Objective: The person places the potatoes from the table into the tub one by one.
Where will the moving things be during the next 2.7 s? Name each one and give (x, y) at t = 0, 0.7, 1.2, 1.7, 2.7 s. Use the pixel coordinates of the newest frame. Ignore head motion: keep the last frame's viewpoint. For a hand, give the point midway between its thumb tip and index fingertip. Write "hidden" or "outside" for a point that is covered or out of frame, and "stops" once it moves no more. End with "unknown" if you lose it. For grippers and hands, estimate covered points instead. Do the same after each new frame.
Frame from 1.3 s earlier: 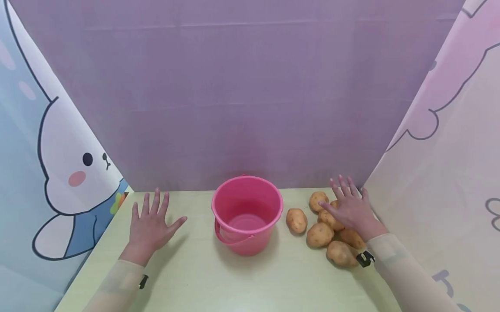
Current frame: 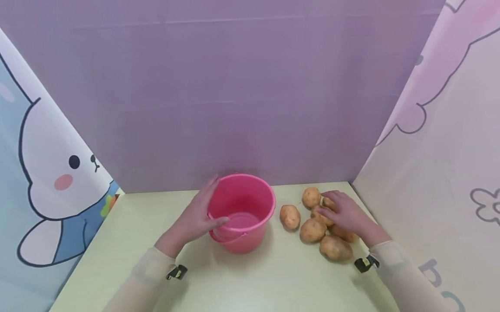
oval yellow-brown potato: (330, 204) (330, 204) (330, 204) (333, 203) (300, 177)
right hand: (319, 202) (326, 199) (329, 195) (329, 199) (294, 176)

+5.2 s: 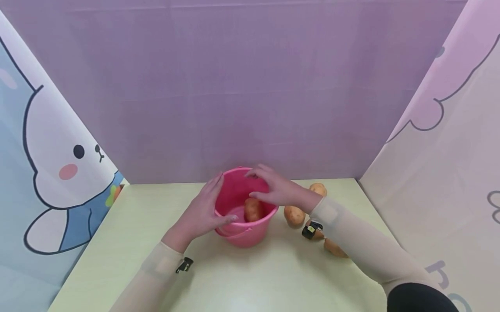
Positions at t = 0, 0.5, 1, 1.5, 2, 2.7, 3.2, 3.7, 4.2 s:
oblong tan potato: hidden hidden (351, 229) (351, 229) (351, 229) (350, 227) (351, 218) (335, 200) (308, 186)
right hand: (246, 188) (273, 186) (313, 194) (339, 207) (346, 218) (341, 225) (342, 216) (325, 198) (299, 186)

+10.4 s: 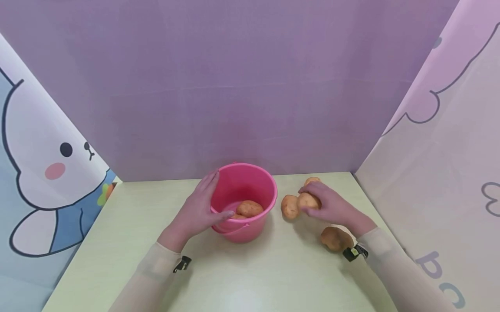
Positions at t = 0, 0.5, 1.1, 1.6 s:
plump tan potato: (309, 202) (300, 191) (281, 180) (264, 178)
right hand: (300, 202) (289, 191) (270, 183) (254, 181)

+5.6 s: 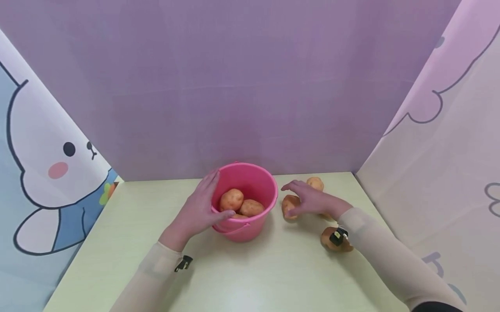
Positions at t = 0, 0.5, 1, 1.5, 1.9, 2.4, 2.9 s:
oval speckled potato: (291, 206) (291, 207) (292, 208) (292, 206) (293, 202) (296, 194) (297, 184)
right hand: (282, 203) (284, 207) (285, 210) (285, 208) (286, 204) (288, 197) (289, 187)

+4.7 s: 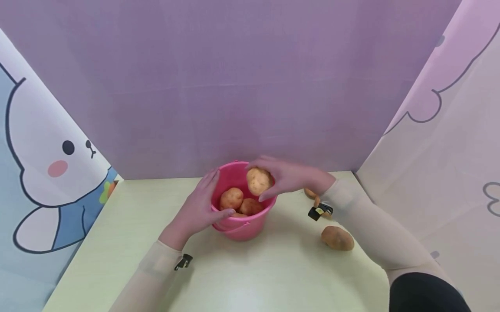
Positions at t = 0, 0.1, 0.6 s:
oval speckled potato: (259, 181) (257, 182) (250, 188)
right hand: (250, 187) (248, 188) (242, 194)

